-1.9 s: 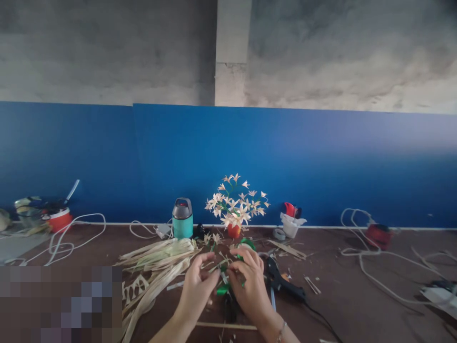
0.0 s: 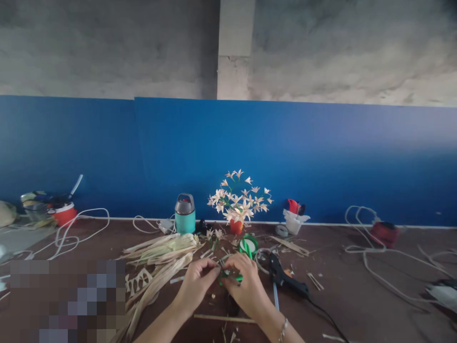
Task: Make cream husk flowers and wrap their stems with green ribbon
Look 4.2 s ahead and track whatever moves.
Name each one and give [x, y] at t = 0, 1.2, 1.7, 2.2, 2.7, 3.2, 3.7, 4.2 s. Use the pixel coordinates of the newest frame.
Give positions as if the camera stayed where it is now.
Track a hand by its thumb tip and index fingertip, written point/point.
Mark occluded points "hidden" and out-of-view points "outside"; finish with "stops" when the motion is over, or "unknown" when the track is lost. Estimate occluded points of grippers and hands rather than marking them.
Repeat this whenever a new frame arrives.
cream husk flower on a thin stem: [226, 275] [227, 286] [228, 285] [228, 291] [230, 298] [231, 301] [227, 290] [225, 284]
right hand: [227, 276]/[225, 274] [227, 277]/[225, 282] [229, 272]/[227, 279] [219, 276]/[224, 287] [223, 279]/[224, 285] [224, 283]/[224, 293] [226, 277]/[225, 281] [229, 275]/[227, 281]

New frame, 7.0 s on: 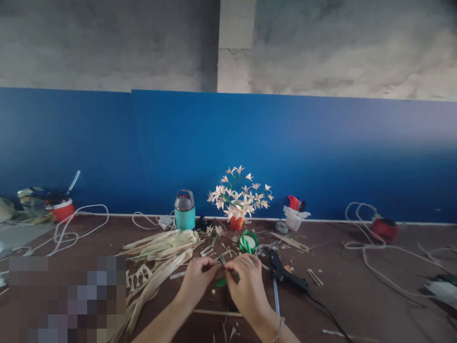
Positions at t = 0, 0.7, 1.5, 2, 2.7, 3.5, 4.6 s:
cream husk flower on a thin stem: [226, 283] [236, 297] [231, 294] [229, 292] [228, 291] [226, 296] [225, 293]
green ribbon: [221, 282] [223, 280] [223, 273] [229, 274] [221, 271] [217, 275] [218, 275]
left hand: [223, 264]/[220, 274] [224, 275]/[223, 277] [223, 268]/[221, 273] stops
right hand: [230, 270]/[225, 274] [227, 285]/[226, 284] [224, 275]/[225, 280] [221, 278]/[223, 274] [221, 275]/[225, 279] [222, 277]/[221, 285] [219, 273]/[222, 282]

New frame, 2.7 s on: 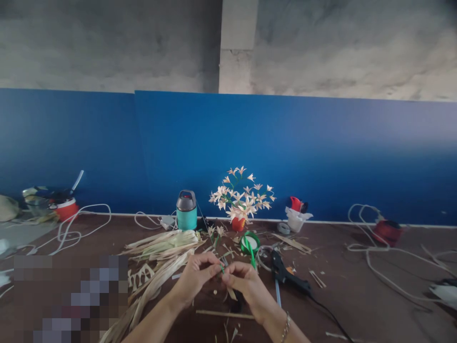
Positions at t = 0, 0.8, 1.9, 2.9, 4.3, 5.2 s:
cream husk flower on a thin stem: [231, 292] [229, 296] [227, 294] [229, 302] [228, 297] [227, 297]
green ribbon: [223, 272] [219, 275] [221, 276] [217, 283] [221, 274] [216, 286]
left hand: [223, 266]/[222, 271] [222, 266]/[220, 277] [223, 269]/[222, 276] [224, 270]/[221, 280] [222, 268]/[222, 275] [223, 268]/[221, 276]
right hand: [223, 275]/[227, 280] [224, 278]/[224, 286] [221, 273]/[224, 283] [224, 281]/[223, 289] [222, 273]/[225, 284] [220, 276]/[223, 284]

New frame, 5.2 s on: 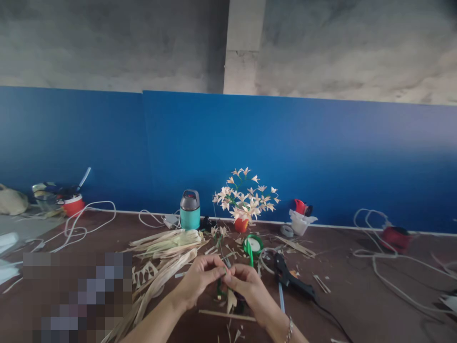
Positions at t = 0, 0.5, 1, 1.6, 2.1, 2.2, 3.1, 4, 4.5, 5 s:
cream husk flower on a thin stem: [231, 298] [231, 292] [230, 297] [231, 295] [230, 297] [230, 297] [228, 285] [232, 301] [228, 292] [234, 307]
green ribbon: [219, 287] [228, 288] [220, 279] [223, 275] [225, 275] [224, 275] [225, 282] [223, 281] [231, 282] [222, 285]
right hand: [223, 276]/[226, 285] [231, 272]/[230, 280] [224, 274]/[227, 283] [226, 274]/[231, 278] [227, 277]/[229, 283] [226, 277]/[229, 283] [232, 273]/[230, 280] [226, 281]/[229, 286] [226, 275]/[225, 280] [226, 285]/[227, 292]

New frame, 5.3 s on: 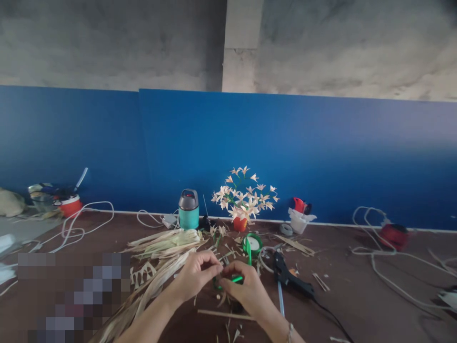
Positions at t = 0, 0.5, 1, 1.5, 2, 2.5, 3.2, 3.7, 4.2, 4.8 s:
cream husk flower on a thin stem: [226, 296] [229, 302] [228, 296] [223, 280] [223, 280] [224, 280] [222, 277] [221, 277] [218, 267] [223, 272]
green ribbon: [230, 281] [220, 279] [215, 285] [215, 277] [214, 280] [214, 283] [214, 284] [214, 287] [216, 278] [217, 285]
left hand: [224, 267]/[221, 275] [223, 274]/[223, 280] [222, 269]/[218, 276] [215, 258]/[211, 266] unknown
right hand: [220, 280]/[223, 281] [221, 280]/[225, 290] [223, 272]/[223, 284] [222, 240]/[215, 240] [225, 237]/[223, 241] [221, 261]/[219, 261] [223, 262]/[217, 268] [221, 262]/[221, 272] [226, 253]/[219, 246] [225, 258]/[220, 260]

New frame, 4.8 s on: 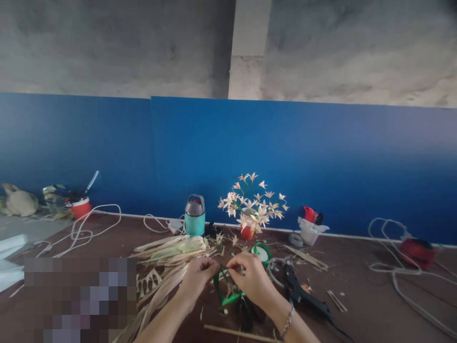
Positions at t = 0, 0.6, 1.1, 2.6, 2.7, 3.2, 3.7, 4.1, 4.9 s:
cream husk flower on a thin stem: [231, 285] [230, 286] [225, 286] [225, 285] [226, 285] [220, 277] [222, 279] [225, 282] [219, 279]
green ribbon: [224, 299] [224, 301] [225, 297] [224, 296] [224, 296] [224, 287] [224, 291] [224, 296] [228, 289]
small cream husk flower: [234, 240] [234, 240] [234, 240] hidden hidden [228, 262] [230, 268] [230, 271] [244, 259]
left hand: [222, 263]/[218, 275] [222, 265]/[219, 277] [220, 261]/[216, 272] [221, 262]/[216, 274] [221, 261]/[217, 274] [213, 256]/[212, 267] [216, 258]/[214, 267] [219, 260]/[217, 271] [212, 258]/[210, 262]
right hand: [232, 269]/[227, 271] [234, 270]/[228, 274] [242, 258]/[237, 260] [229, 266]/[223, 269] [229, 267]/[222, 270] [232, 252]/[228, 248] [229, 267]/[224, 263] [229, 265]/[222, 268] [241, 248]/[240, 250]

